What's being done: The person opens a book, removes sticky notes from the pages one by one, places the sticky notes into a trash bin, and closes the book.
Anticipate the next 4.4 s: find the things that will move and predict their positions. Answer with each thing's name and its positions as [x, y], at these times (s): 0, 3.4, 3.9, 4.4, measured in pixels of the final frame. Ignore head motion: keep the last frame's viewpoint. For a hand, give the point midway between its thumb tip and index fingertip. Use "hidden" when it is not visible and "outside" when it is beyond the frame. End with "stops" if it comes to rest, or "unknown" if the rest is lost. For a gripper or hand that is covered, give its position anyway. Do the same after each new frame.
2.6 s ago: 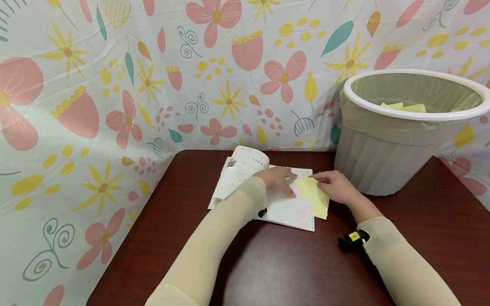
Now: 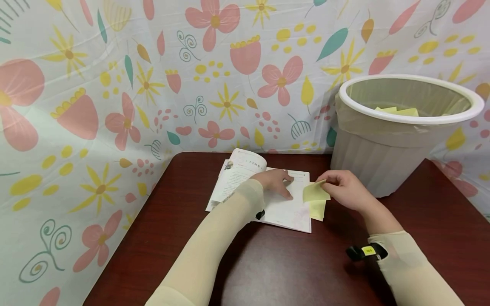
yellow sticky note: [315, 192] hidden [387, 109] hidden

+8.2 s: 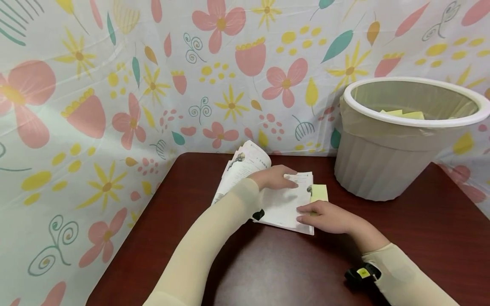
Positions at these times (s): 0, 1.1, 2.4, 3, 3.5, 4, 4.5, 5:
left hand: [305, 180] [267, 193] [256, 190] [256, 187] stops
right hand: [304, 215] [305, 213] [310, 205] [313, 199] [303, 174] [291, 154] [290, 156] [283, 163]

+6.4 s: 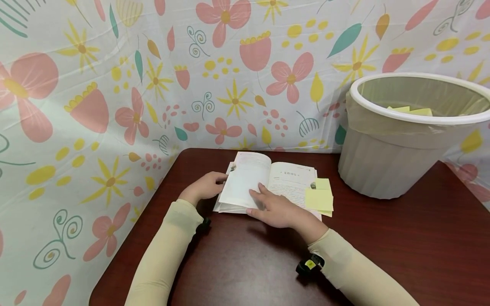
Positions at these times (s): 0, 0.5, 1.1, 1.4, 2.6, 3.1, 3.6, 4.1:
left hand: [238, 181] [237, 181] [242, 185] [251, 186] [298, 173] [312, 179] [312, 185] [312, 184]
right hand: [256, 200] [258, 206] [283, 198] [298, 201] [323, 193] [327, 193] stops

